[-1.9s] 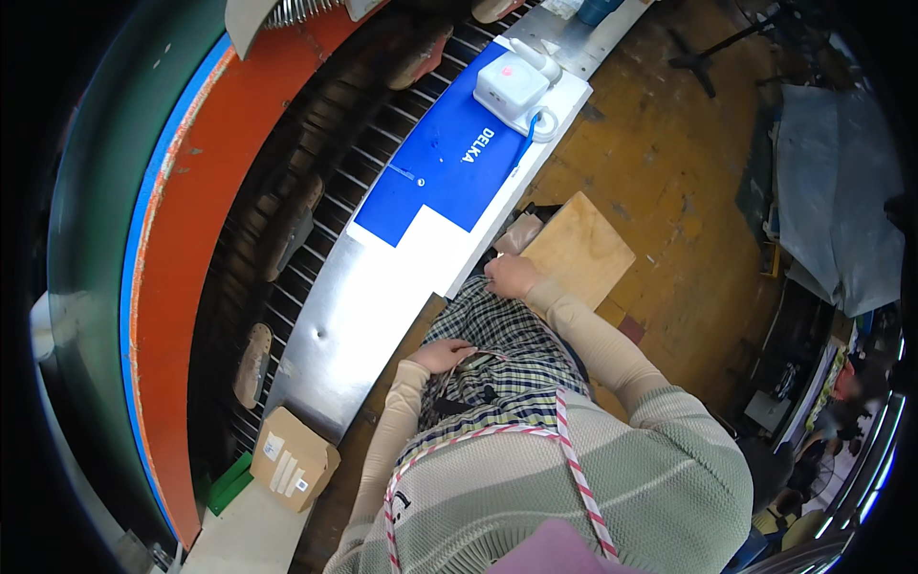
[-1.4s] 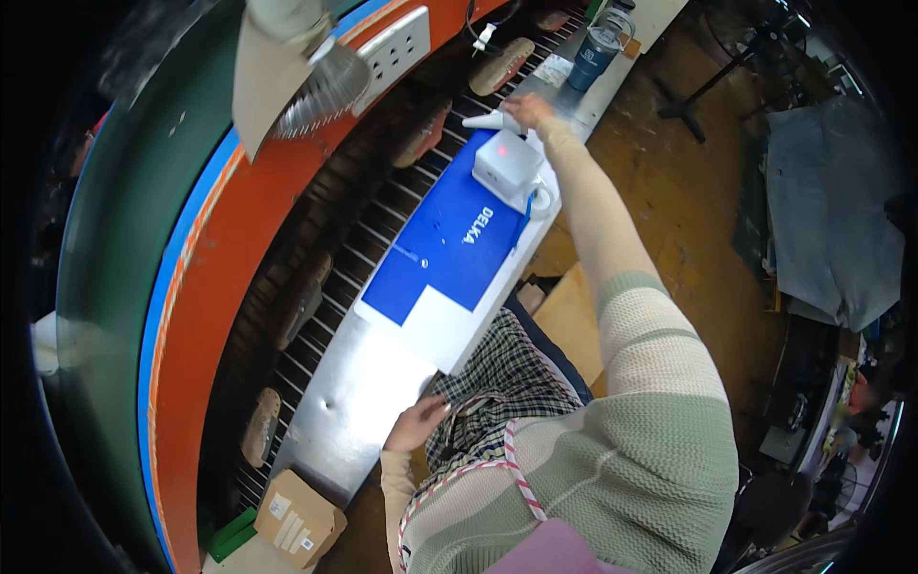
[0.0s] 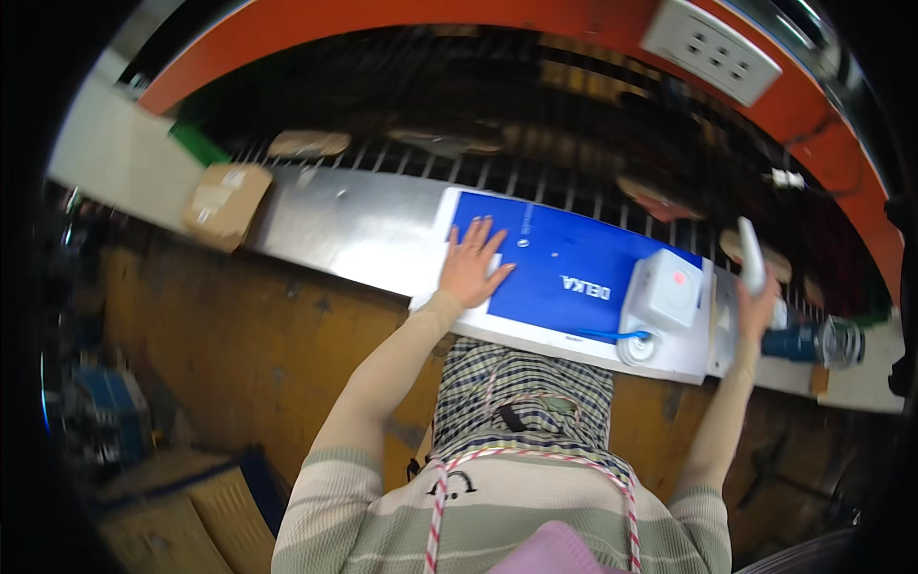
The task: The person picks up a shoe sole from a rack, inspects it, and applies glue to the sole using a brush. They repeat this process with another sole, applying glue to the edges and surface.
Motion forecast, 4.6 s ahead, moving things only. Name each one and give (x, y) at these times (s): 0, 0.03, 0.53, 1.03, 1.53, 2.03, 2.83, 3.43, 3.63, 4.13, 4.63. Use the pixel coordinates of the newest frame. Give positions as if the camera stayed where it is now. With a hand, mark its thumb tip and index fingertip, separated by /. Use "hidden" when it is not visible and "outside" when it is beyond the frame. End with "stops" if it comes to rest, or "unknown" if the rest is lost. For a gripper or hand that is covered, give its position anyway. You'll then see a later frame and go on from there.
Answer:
white plastic squeeze bottle: (752, 258) (759, 258) (799, 363) (846, 420) hidden hidden hidden hidden hidden hidden hidden
left hand: (509, 267)/(499, 231) (512, 268)/(502, 232) (510, 273)/(499, 237) (479, 268)/(477, 235) (476, 272)/(473, 236) (477, 272)/(474, 234) (531, 279)/(525, 259) (597, 555)/(634, 551) (603, 537)/(638, 535) (634, 476)/(639, 477) (620, 456)/(615, 454)
right hand: (735, 281)/(760, 263) (746, 281)/(772, 264) (788, 397)/(797, 333) (847, 407)/(848, 423) (792, 373)/(806, 375) (803, 373)/(810, 384) (593, 381)/(588, 376) (801, 513)/(837, 491) (808, 523)/(840, 497) unknown

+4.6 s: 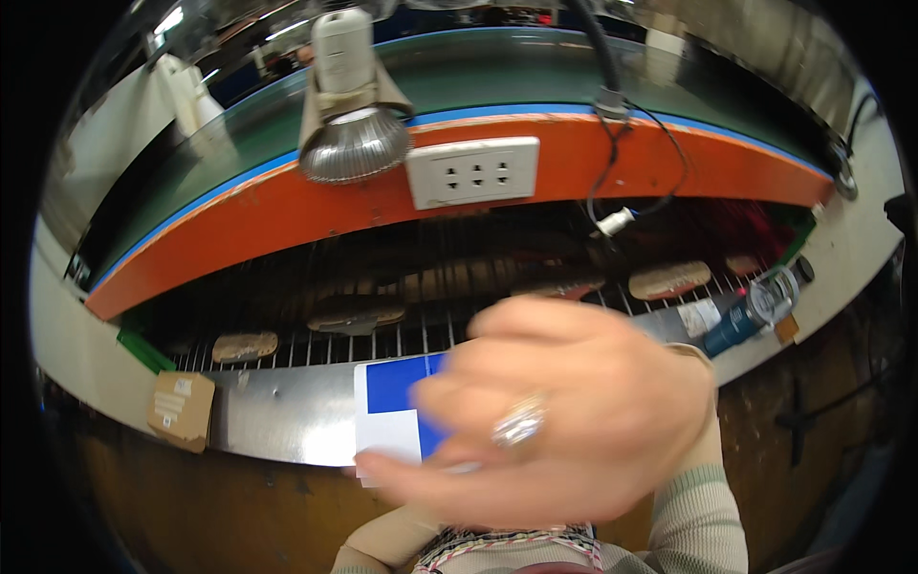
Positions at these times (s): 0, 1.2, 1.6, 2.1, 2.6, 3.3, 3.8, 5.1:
teal tumbler with grey lid and handle: (746, 316) (746, 316) (746, 315) (745, 320) (746, 368) (504, 407) (491, 443) (484, 420)
left hand: (559, 527)/(560, 526) (531, 483)/(546, 488) (544, 489)/(557, 487) (560, 514)/(568, 505) (552, 502)/(564, 489) (506, 448)/(479, 405) (518, 514)/(516, 499) (510, 489)/(456, 415)
right hand: (480, 460)/(424, 436) (727, 339)/(761, 349) (716, 318)/(751, 322) (713, 324)/(744, 323) (708, 392)/(741, 366) (483, 468)/(503, 409) (483, 484)/(494, 420) (469, 470)/(489, 394)

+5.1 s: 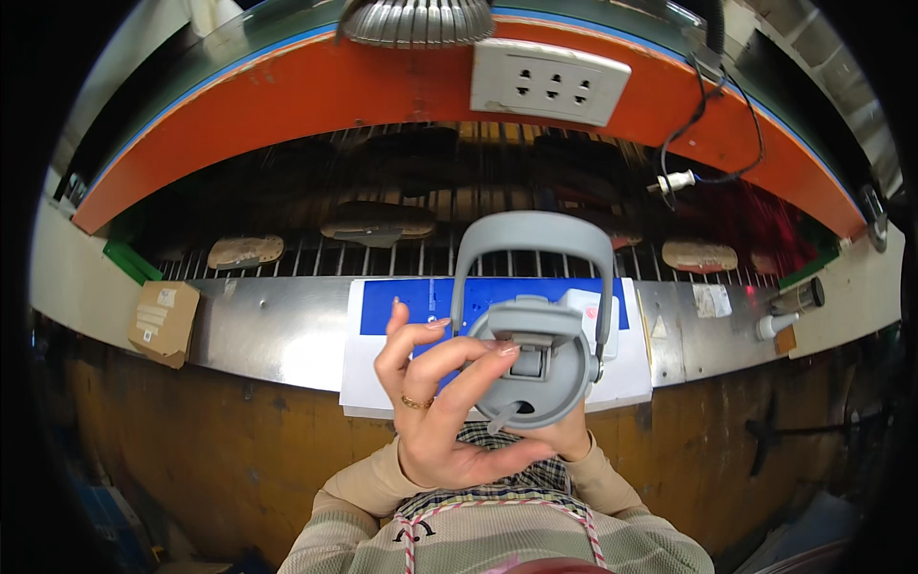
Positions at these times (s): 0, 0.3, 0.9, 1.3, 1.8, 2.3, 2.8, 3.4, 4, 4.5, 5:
teal tumbler with grey lid and handle: (528, 366) (537, 371) (522, 413) (435, 490) (398, 549) (361, 565) (282, 506) (338, 474) (240, 469) (273, 490) (700, 412)
left hand: (556, 450)/(512, 358) (567, 455)/(552, 406) (574, 547)/(555, 509) outside/(491, 555) outside outside outside/(379, 562) unknown
right hand: (487, 416)/(521, 335) (497, 393)/(535, 318) (487, 385)/(503, 340) (449, 436)/(472, 386) (433, 488)/(448, 435) (417, 470)/(424, 399) (372, 433)/(364, 366) (359, 420)/(348, 355) (362, 421)/(350, 356) (445, 455)/(451, 388) (655, 405)/(712, 370)

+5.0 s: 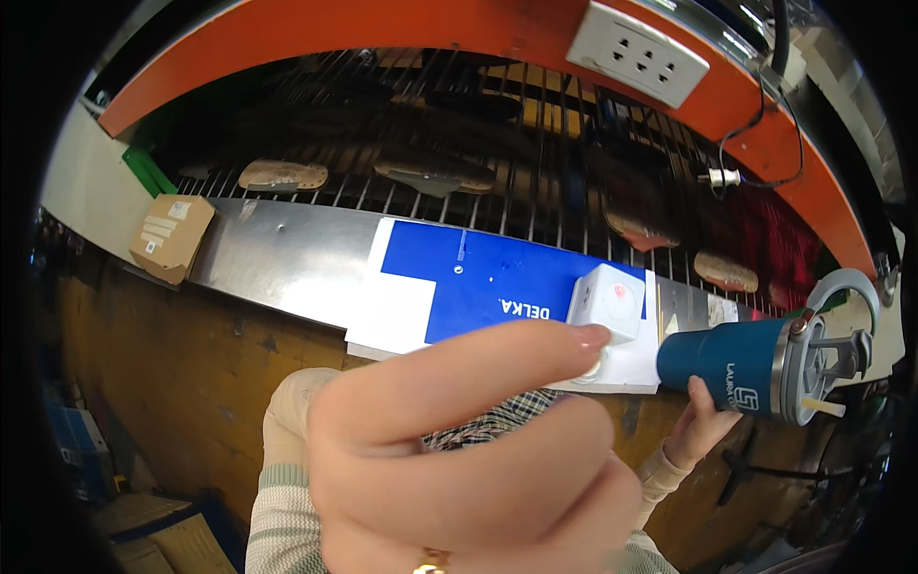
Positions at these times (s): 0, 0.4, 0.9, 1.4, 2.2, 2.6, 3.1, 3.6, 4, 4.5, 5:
teal tumbler with grey lid and handle: (749, 369) (761, 386) (768, 347) (775, 341) (774, 330) stops
left hand: (599, 485)/(606, 494) (625, 434)/(658, 418) (515, 436)/(515, 425) (521, 434)/(516, 423) (533, 380)/(542, 365) outside outside outside (574, 485)/(534, 455) outside (592, 452)/(622, 443)
right hand: (690, 377)/(741, 354) (725, 373)/(759, 381) (731, 338)/(764, 364) (753, 323)/(774, 351) (753, 364)/(748, 367) (771, 564)/(789, 536) outside (777, 516)/(775, 505) (777, 505)/(784, 473) (790, 553)/(807, 538) unknown

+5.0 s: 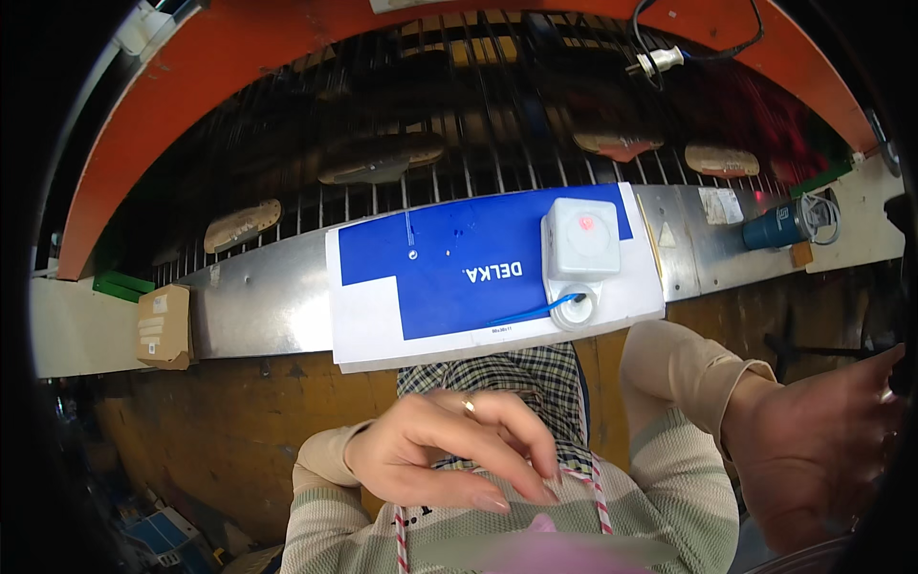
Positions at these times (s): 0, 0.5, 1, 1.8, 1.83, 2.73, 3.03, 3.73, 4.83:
olive two-buckle sandal with cork sole: (380, 159) (380, 159) (380, 159) (380, 159) (380, 159) (380, 159) (380, 159) (380, 159) (419, 145)
left hand: (493, 504)/(532, 489) (510, 530)/(535, 523) (506, 542)/(531, 532) outside/(589, 566) outside/(600, 563) outside (463, 304)/(434, 241) (460, 335)/(422, 270) (371, 133)/(374, 136)

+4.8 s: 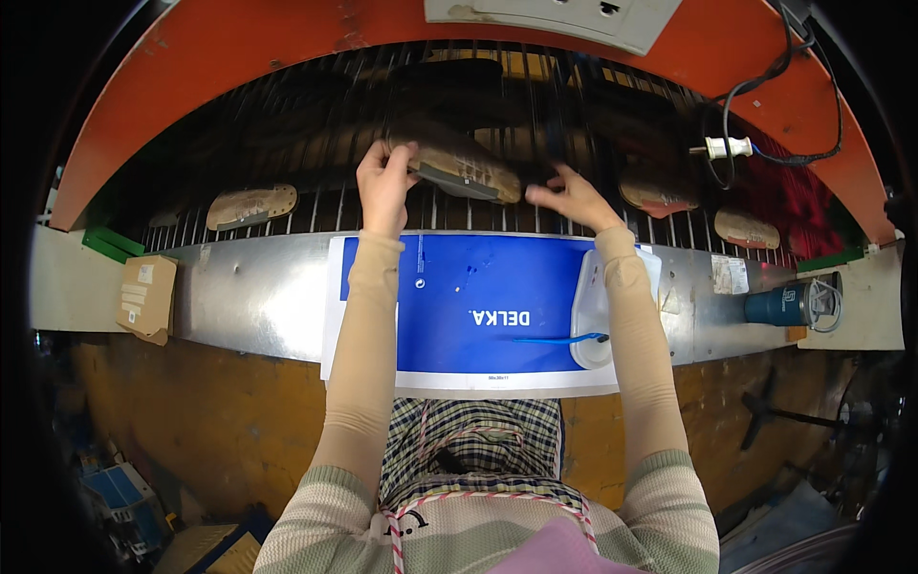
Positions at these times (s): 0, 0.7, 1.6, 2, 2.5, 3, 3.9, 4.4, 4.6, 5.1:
olive two-buckle sandal with cork sole: (453, 166) (472, 229) (483, 192) (493, 221) (495, 231) (495, 255) (503, 248) (510, 238) (516, 231) (510, 225)
left hand: (406, 145)/(409, 148) (390, 188)/(396, 173) (415, 246)/(404, 228) (447, 298)/(435, 289) (468, 317)/(453, 312) (472, 341)/(455, 305) (480, 340)/(462, 331) (490, 326)/(472, 314) (496, 316)/(478, 304) (500, 290)/(481, 280)
right hand: (528, 188)/(549, 162) (569, 184)/(531, 218) (553, 182)/(548, 158) (552, 182)/(541, 159) (552, 180)/(540, 141) (547, 197)/(531, 163) (554, 181)/(537, 147) (557, 174)/(542, 145) (557, 173)/(543, 148) (549, 186)/(535, 162)

